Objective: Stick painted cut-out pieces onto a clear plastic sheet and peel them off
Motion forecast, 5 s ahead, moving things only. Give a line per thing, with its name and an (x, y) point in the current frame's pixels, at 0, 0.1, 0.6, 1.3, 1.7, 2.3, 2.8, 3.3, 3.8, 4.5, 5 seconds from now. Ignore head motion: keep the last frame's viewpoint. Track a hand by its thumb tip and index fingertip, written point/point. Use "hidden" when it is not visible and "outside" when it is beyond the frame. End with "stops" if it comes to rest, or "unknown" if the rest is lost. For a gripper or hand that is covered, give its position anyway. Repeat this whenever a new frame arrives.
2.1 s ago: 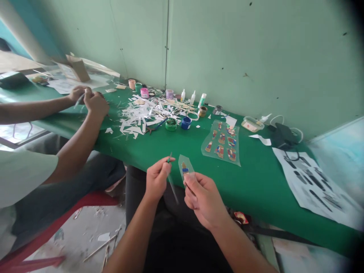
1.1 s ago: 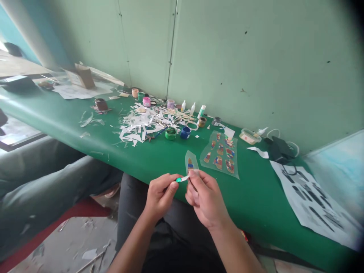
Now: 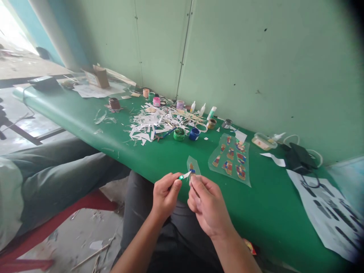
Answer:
small clear plastic piece with painted figure: (193, 171) (192, 171) (189, 176) (195, 184) (208, 185) (215, 186) (221, 187) (214, 179) (214, 180) (201, 156) (222, 124)
green craft knife: (181, 177) (180, 176) (176, 172) (162, 166) (116, 159) (138, 185) (134, 201) (98, 211) (99, 213) (189, 148) (205, 123)
left hand: (181, 179)/(185, 179) (179, 178)/(183, 178) (176, 175)/(179, 176) (163, 163)/(167, 165) (125, 160)/(122, 162) (136, 199)/(137, 189) (142, 205)/(137, 209) (98, 219)/(95, 221) (98, 220)/(92, 222) (203, 148)/(196, 153) (220, 114)/(211, 120)
right hand: (192, 174)/(193, 188) (190, 175)/(192, 189) (187, 179)/(188, 193) (194, 186)/(192, 198) (207, 187)/(205, 195) (212, 186)/(210, 194) (220, 184)/(217, 193) (215, 179)/(211, 181) (215, 181)/(211, 183) (207, 161)/(209, 151) (209, 137)/(207, 129)

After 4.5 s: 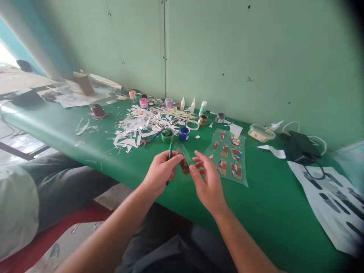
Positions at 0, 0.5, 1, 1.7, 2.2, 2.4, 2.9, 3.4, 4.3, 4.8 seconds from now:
small clear plastic piece with painted figure: (184, 162) (204, 123) (210, 87) (225, 87) (223, 83) (223, 81) (233, 85) (234, 88) (236, 86) (237, 87)
green craft knife: (170, 154) (187, 124) (255, 145) (271, 86) (235, 97) (233, 96) (236, 99) (243, 98) (247, 101) (245, 102)
left hand: (184, 153)/(179, 159) (200, 112)/(192, 119) (209, 81)/(206, 85) (227, 88)/(227, 89) (223, 85)/(226, 83) (225, 83)/(227, 85) (234, 89)/(232, 88) (235, 92)/(234, 89) (240, 89)/(236, 90) (241, 90)/(238, 90)
right hand: (191, 168)/(194, 155) (193, 138)/(191, 130) (245, 150)/(242, 158) (253, 89)/(242, 98) (234, 100)/(228, 96) (234, 102)/(229, 93) (239, 99)/(235, 107) (244, 98)/(239, 106) (250, 97)/(246, 111) (248, 99)/(244, 112)

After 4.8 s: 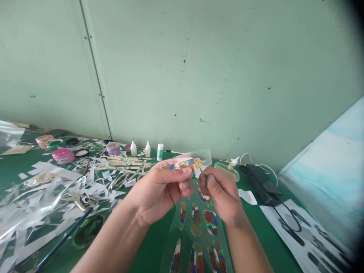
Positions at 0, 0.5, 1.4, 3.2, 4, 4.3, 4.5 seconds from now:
small clear plastic piece with painted figure: (187, 163) (187, 162) (183, 160) (171, 148) (181, 158) (186, 163) (184, 160)
green craft knife: (205, 177) (205, 175) (207, 167) (225, 166) (204, 176) (233, 164) (245, 162)
left hand: (194, 170)/(190, 171) (192, 170)/(187, 170) (187, 170)/(182, 169) (185, 156)/(184, 166) (194, 164)/(187, 179) (199, 171)/(192, 193) (197, 170)/(190, 190)
right hand: (208, 176)/(206, 191) (207, 174)/(206, 189) (213, 165)/(210, 180) (229, 167)/(216, 167) (206, 175)/(203, 185) (232, 164)/(224, 172) (250, 160)/(237, 169)

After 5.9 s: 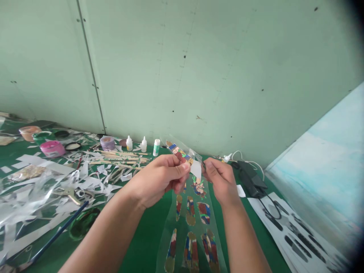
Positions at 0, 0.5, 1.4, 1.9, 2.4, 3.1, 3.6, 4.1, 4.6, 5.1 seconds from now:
small clear plastic piece with painted figure: (181, 154) (183, 156) (177, 156) (176, 154) (187, 144) (190, 149) (191, 151) (181, 144) (189, 151) (191, 153)
left hand: (193, 164)/(183, 177) (193, 167)/(183, 181) (193, 169)/(185, 183) (188, 162)/(185, 170) (195, 156)/(190, 166) (200, 165)/(192, 177) (198, 166)/(189, 183) (190, 154)/(183, 171) (197, 161)/(190, 178) (200, 164)/(190, 179)
right hand: (206, 161)/(206, 177) (203, 165)/(199, 173) unknown

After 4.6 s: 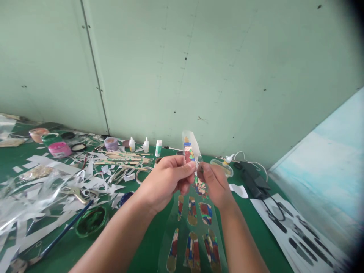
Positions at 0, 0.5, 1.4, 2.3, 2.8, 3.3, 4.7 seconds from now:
small clear plastic piece with painted figure: (189, 152) (191, 154) (190, 156) (197, 168) (193, 164) (195, 165) (187, 157)
left hand: (198, 162)/(190, 179) (201, 165)/(190, 180) (194, 155)/(189, 170) (204, 171)/(194, 184) (199, 163)/(192, 177) (200, 166)/(190, 180) (191, 156)/(185, 169)
right hand: (204, 164)/(203, 182) (205, 163)/(202, 180) (204, 164)/(206, 181) (212, 160)/(214, 176) (207, 166)/(213, 182) (207, 164)/(210, 181) (201, 163)/(204, 179)

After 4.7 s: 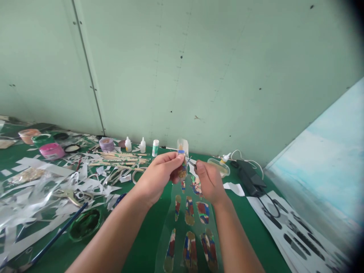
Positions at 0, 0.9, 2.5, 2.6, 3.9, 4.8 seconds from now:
small clear plastic piece with painted figure: (183, 157) (186, 163) (180, 163) (180, 165) (187, 173) (186, 178)
green craft knife: (195, 166) (195, 166) hidden hidden (197, 163) (207, 166)
left hand: (187, 156)/(181, 169) (191, 160)/(188, 173) (185, 152)/(189, 155) (182, 153)/(186, 157) (195, 163)/(190, 179) (193, 173)/(183, 186)

